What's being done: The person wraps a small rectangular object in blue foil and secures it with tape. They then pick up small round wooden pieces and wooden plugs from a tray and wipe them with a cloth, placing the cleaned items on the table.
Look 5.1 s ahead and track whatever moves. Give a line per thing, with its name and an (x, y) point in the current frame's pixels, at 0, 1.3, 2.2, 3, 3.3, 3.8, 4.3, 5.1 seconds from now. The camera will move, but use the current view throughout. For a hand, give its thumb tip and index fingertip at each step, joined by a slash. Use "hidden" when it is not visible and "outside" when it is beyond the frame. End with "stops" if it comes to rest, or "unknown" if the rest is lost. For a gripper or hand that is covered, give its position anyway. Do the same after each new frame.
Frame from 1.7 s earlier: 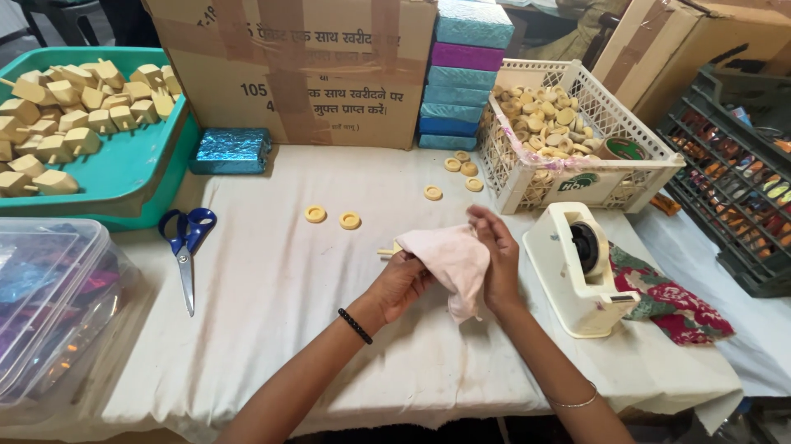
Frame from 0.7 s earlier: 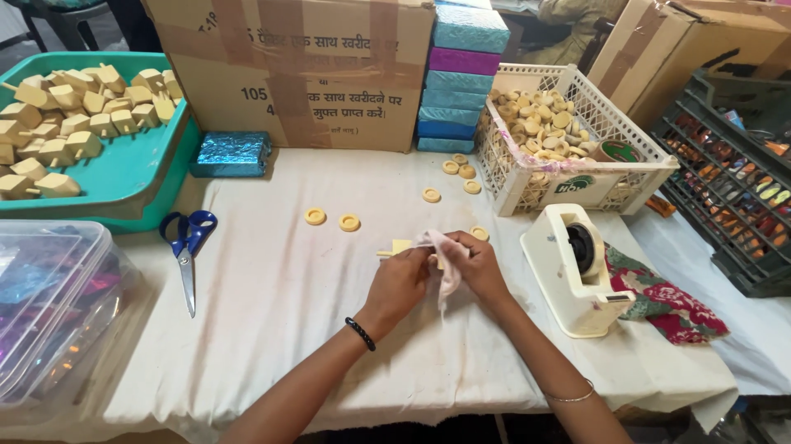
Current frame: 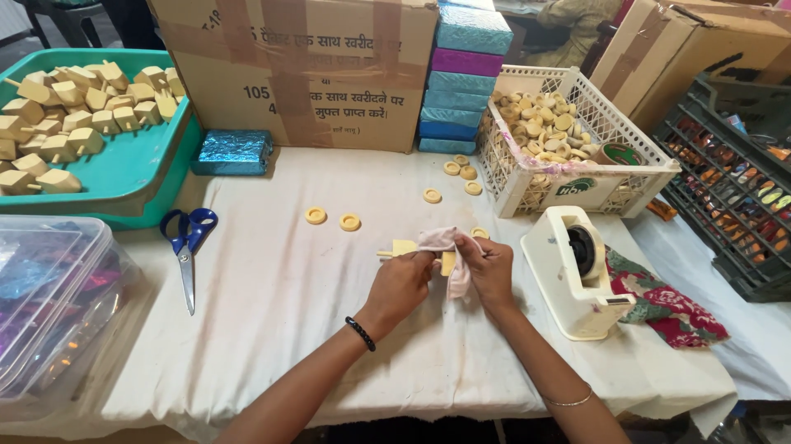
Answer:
pale pink cloth: (450, 253) (445, 282) (458, 279) (465, 280) (467, 272) (478, 255) (431, 264) (438, 274)
wooden plug with stem: (446, 263) hidden hidden (449, 269) (458, 276) (462, 272) (445, 267) (419, 258)
left hand: (432, 267)/(431, 264) (428, 287)/(426, 281) (424, 274)/(430, 268) (455, 284)/(443, 258) (459, 294)/(455, 263) (458, 292)/(466, 268) (424, 253)/(436, 247) (430, 247)/(420, 243)
right hand: (458, 236)/(464, 262) (440, 253)/(435, 268) (452, 241)/(433, 255) (472, 233)/(443, 252) (469, 235)/(443, 245) (474, 239)/(459, 237) (454, 246)/(442, 240) (453, 259)/(449, 254)

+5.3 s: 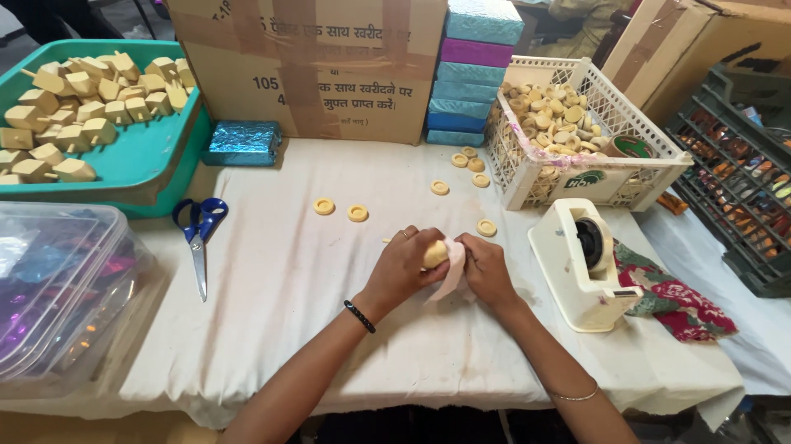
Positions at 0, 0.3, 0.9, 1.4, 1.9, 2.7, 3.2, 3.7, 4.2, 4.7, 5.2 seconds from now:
pale pink cloth: (451, 268) (453, 269) (446, 256) (454, 257) (460, 259) (464, 257) (475, 252) (470, 251) (464, 255) (463, 251) (468, 232)
wooden plug with stem: (435, 254) (444, 233) (432, 234) (443, 233) (442, 248) stops
wooden plug with stem: hidden hidden hidden hidden hidden hidden hidden hidden hidden (93, 111) (260, 144)
left hand: (446, 262)/(436, 237) (440, 259)/(458, 242) (433, 242)/(433, 228) (432, 266)/(433, 265) (342, 203)/(347, 194) (142, 149)/(118, 132) (145, 172)/(107, 149) (154, 173)/(126, 175) (146, 143)/(147, 164) (77, 91)/(93, 114) (257, 145)/(254, 136)
right hand: (461, 250)/(456, 247) (470, 243)/(461, 242) (464, 237)/(463, 237) (467, 244)/(460, 247) (475, 229)/(477, 227) (479, 228)/(479, 229) (496, 227)/(488, 227) (498, 222)/(486, 227) (491, 220)/(481, 221) (487, 217)/(481, 217) (494, 197)/(485, 208)

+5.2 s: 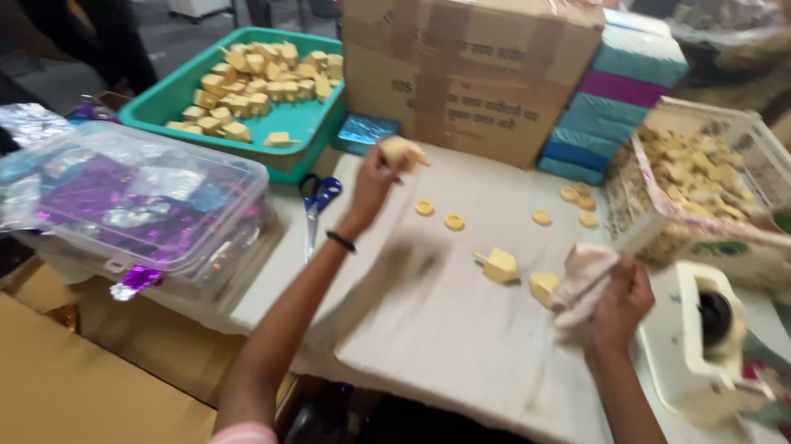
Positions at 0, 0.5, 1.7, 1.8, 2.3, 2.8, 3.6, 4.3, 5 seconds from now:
pale pink cloth: (583, 286) (543, 261) (536, 246) (539, 251) (518, 250) (547, 279) (564, 324) (535, 301) (542, 284)
wooden plug with stem: (400, 153) hidden hidden hidden hidden hidden (508, 348) (508, 267) hidden
left hand: (400, 154)/(396, 145) (524, 279)/(528, 263) (507, 247)/(504, 229) (510, 254)/(505, 237) (520, 273)/(515, 239) (522, 284)/(524, 262) (529, 348)/(558, 309) (519, 277)/(504, 224) (517, 283)/(518, 227)
right hand: (625, 259)/(609, 266) (596, 234)/(571, 225) (587, 267)/(583, 257) (591, 267)/(587, 256) (606, 269)/(589, 251) (582, 274)/(584, 261) (561, 272)/(565, 270) (534, 286)/(535, 281) (562, 266)/(554, 260)

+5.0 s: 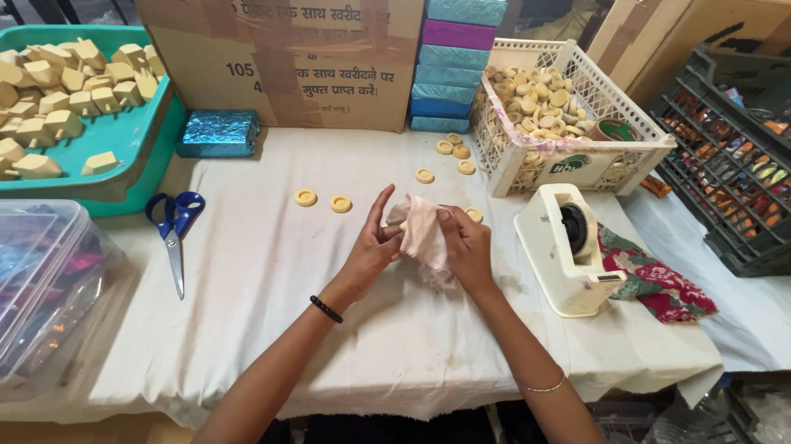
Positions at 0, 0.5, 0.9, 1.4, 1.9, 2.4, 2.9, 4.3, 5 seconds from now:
pale pink cloth: (424, 237) (424, 235) (425, 235) (422, 233) (430, 230) (437, 235) (395, 231) (416, 249) (400, 244)
wooden plug with stem: hidden hidden hidden hidden (401, 235) (425, 252) hidden hidden hidden
left hand: (401, 243)/(389, 187) (407, 244)/(378, 181) (410, 250)/(389, 181) (407, 249)/(390, 192) (413, 245)/(376, 184) (426, 263)/(404, 196) (401, 236)/(370, 187) (408, 260)/(401, 215) (390, 235)/(370, 208)
right hand: (436, 214)/(429, 210) (443, 221)/(432, 225) (435, 215)/(426, 215) (427, 223)/(429, 209) (447, 208)/(434, 207) (448, 209)/(431, 217) (408, 247)/(396, 216) (434, 223)/(427, 218) (407, 238)/(403, 212)

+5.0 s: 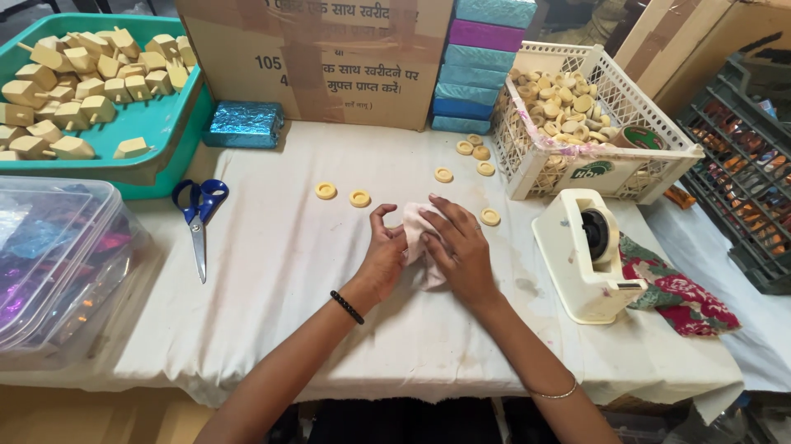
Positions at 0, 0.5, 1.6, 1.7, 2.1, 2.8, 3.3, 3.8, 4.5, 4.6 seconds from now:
pale pink cloth: (420, 243) (435, 253) (441, 252) (445, 248) (436, 259) (443, 252) (461, 238) (528, 208) (480, 220) (469, 246)
wooden plug with stem: hidden (406, 222) hidden hidden (427, 213) (430, 223) (410, 202) (382, 190) (381, 207) (381, 207)
left hand: (410, 234)/(390, 206) (421, 238)/(414, 202) (437, 254)/(426, 210) (433, 250)/(426, 211) (420, 227)/(397, 193) (416, 239)/(414, 215) (406, 222)/(392, 197) (377, 203)/(365, 190) (310, 182)/(324, 170) (248, 139)/(261, 127)
right hand: (428, 237)/(424, 211) (437, 227)/(438, 215) (444, 221)/(434, 206) (450, 216)/(436, 204) (442, 222)/(435, 200) (451, 217)/(453, 213) (483, 201)/(480, 223) (551, 198)/(562, 185) (498, 217)/(496, 208) (487, 242)/(479, 231)

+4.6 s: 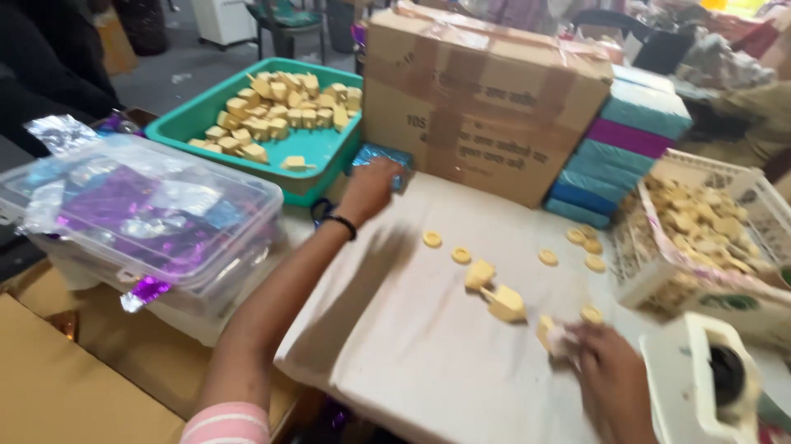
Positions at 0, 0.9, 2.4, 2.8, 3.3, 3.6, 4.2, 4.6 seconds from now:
pale pink cloth: (562, 340) (557, 322) (518, 291) (533, 301) (544, 297) (527, 294) (531, 311) (548, 303)
left hand: (382, 182)/(396, 176) (311, 143)/(299, 135) (513, 289)/(515, 287) (519, 307)/(514, 305) (517, 290)/(511, 295) (513, 289)/(511, 307) (528, 308)/(525, 301) (528, 307)/(523, 296)
right hand: (583, 342)/(577, 329) (567, 339)/(566, 319) (523, 296)/(529, 275) (548, 291)/(541, 299) (564, 293)/(557, 302) (528, 295)/(529, 273) (542, 290)/(526, 299) (574, 285)/(540, 288)

